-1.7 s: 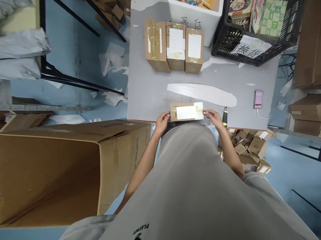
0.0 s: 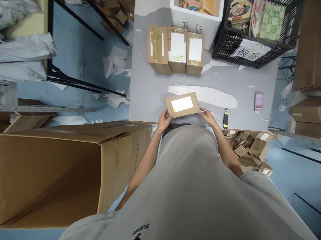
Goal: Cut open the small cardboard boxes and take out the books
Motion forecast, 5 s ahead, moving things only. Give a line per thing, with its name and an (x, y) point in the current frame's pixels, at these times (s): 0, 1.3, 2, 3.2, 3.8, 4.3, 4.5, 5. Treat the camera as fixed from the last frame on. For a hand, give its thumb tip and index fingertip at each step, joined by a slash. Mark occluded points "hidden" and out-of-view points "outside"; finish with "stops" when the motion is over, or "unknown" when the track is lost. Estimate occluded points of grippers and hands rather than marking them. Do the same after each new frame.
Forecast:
small taped cardboard box with white labels: (183, 105) (184, 109) (184, 109) (184, 107) (182, 107) (191, 105) (193, 103) (189, 106)
left hand: (173, 114)/(170, 109) (171, 112)/(172, 110) (175, 120)/(172, 112) (168, 116)/(170, 113) (168, 111)/(166, 108) (174, 107)/(172, 103) (180, 107)/(178, 104) (179, 110)/(177, 108)
right hand: (197, 112)/(197, 109) (197, 113)/(198, 106) (198, 119)/(197, 112) (199, 114)/(197, 111) (196, 109)/(196, 106) (209, 108)/(209, 104) (210, 106)/(209, 103) (198, 107)/(196, 109)

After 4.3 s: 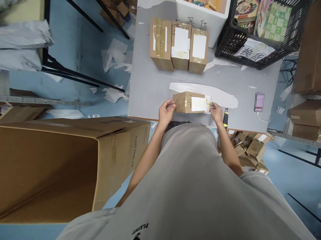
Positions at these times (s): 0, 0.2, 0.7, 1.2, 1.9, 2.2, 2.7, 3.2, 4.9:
small taped cardboard box with white labels: (192, 103) (195, 101) (191, 104) (189, 105) (202, 105) (188, 108) (188, 108) (199, 107) (188, 108)
left hand: (175, 105)/(173, 100) (181, 105)/(179, 102) (180, 108)/(178, 105) (180, 109)/(177, 107) (188, 108)/(186, 108) (173, 111)/(172, 109) (173, 112)/(173, 108) (183, 112)/(182, 107) unknown
right hand: (210, 107)/(210, 103) (211, 105)/(211, 102) (200, 105)/(198, 108) (198, 105)/(198, 107) (211, 107)/(213, 105) (203, 110)/(201, 109) (203, 108)/(202, 109) unknown

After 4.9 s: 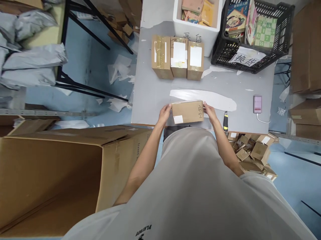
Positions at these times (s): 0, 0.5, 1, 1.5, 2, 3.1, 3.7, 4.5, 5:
small taped cardboard box with white labels: (188, 112) (187, 110) (186, 100) (185, 110) (185, 110) (185, 110) (185, 110) (186, 109) (189, 104)
yellow and black utility knife: (226, 121) (226, 121) (226, 121) (226, 121) (226, 121) (226, 121) (223, 118) (206, 105) (211, 109)
right hand: (204, 100)/(199, 106) (201, 110)/(201, 110) (201, 108)/(200, 103) (202, 117)/(200, 116) (198, 83)/(201, 81) (223, 99)/(228, 99) (220, 116)/(224, 116) (201, 100)/(202, 103) (209, 102)/(207, 104)

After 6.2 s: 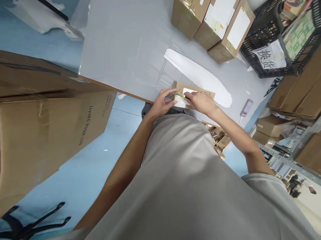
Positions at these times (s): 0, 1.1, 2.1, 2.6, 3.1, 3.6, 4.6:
small taped cardboard box with white labels: (193, 97) (193, 96) (202, 102) (197, 101) (194, 97) (220, 106) (219, 103)
yellow and black utility knife: (186, 98) (199, 98) (217, 110) (224, 111) (217, 111) (235, 110) (213, 111)
left hand: (179, 102)/(177, 90) (178, 102)/(179, 92) (189, 86)/(185, 85) (185, 84)/(181, 82) (166, 81)/(165, 79) (200, 93)/(198, 89) (205, 96)/(204, 92)
right hand: (185, 99)/(187, 97) (201, 101)/(198, 101) (219, 112)/(215, 112) (219, 111)/(219, 113) (208, 103)/(208, 105) (228, 106)/(225, 108) (210, 114)/(209, 105)

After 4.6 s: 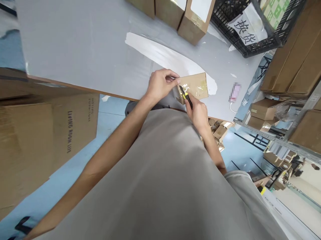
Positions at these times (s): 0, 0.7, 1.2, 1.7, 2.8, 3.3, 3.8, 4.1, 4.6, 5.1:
small taped cardboard box with white labels: (193, 87) (192, 87) (192, 86) (192, 87) (191, 90) (190, 90) (190, 90) (190, 89) (190, 91) (188, 94)
yellow and black utility knife: (187, 97) (184, 97) (183, 96) (181, 99) (183, 106) (182, 104) (184, 106) (186, 108) (207, 104) (206, 107)
left hand: (179, 82)/(178, 78) (178, 79)/(176, 77) (178, 80)/(178, 79) (179, 81)/(178, 79) (179, 81)/(174, 80) (178, 84)/(174, 82) (177, 84)/(174, 83) (178, 84)/(175, 82) (182, 84)/(175, 78) (180, 90)/(177, 81)
right hand: (184, 101)/(184, 92) (181, 102)/(182, 91) (184, 101)/(183, 93) (184, 105)/(183, 102) (186, 112)/(183, 109) (185, 109)/(183, 105) unknown

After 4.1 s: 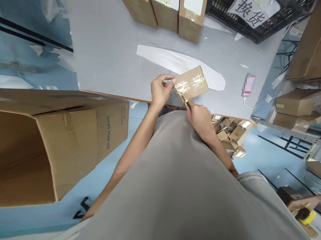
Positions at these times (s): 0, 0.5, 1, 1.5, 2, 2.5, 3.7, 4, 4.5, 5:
yellow and black utility knife: (186, 102) (210, 97) (210, 101) (209, 97) (205, 92) (204, 91) (205, 99) (206, 102) (205, 101) (211, 97)
left hand: (177, 79)/(175, 79) (179, 77)/(175, 75) (177, 84)/(177, 77) (196, 87)/(197, 80) (198, 91)/(200, 84) (200, 97)/(202, 85) (200, 103)/(202, 89) (200, 103)/(201, 87) (201, 103)/(202, 87) (200, 101)/(199, 83)
right hand: (191, 106)/(190, 103) (204, 89)/(207, 96) (203, 91)/(206, 98) (204, 94)/(204, 98) (205, 93)/(203, 87) (204, 96)/(205, 89) (206, 105)/(206, 102) (207, 108)/(206, 105) (206, 106)/(206, 103) (211, 97)/(209, 93)

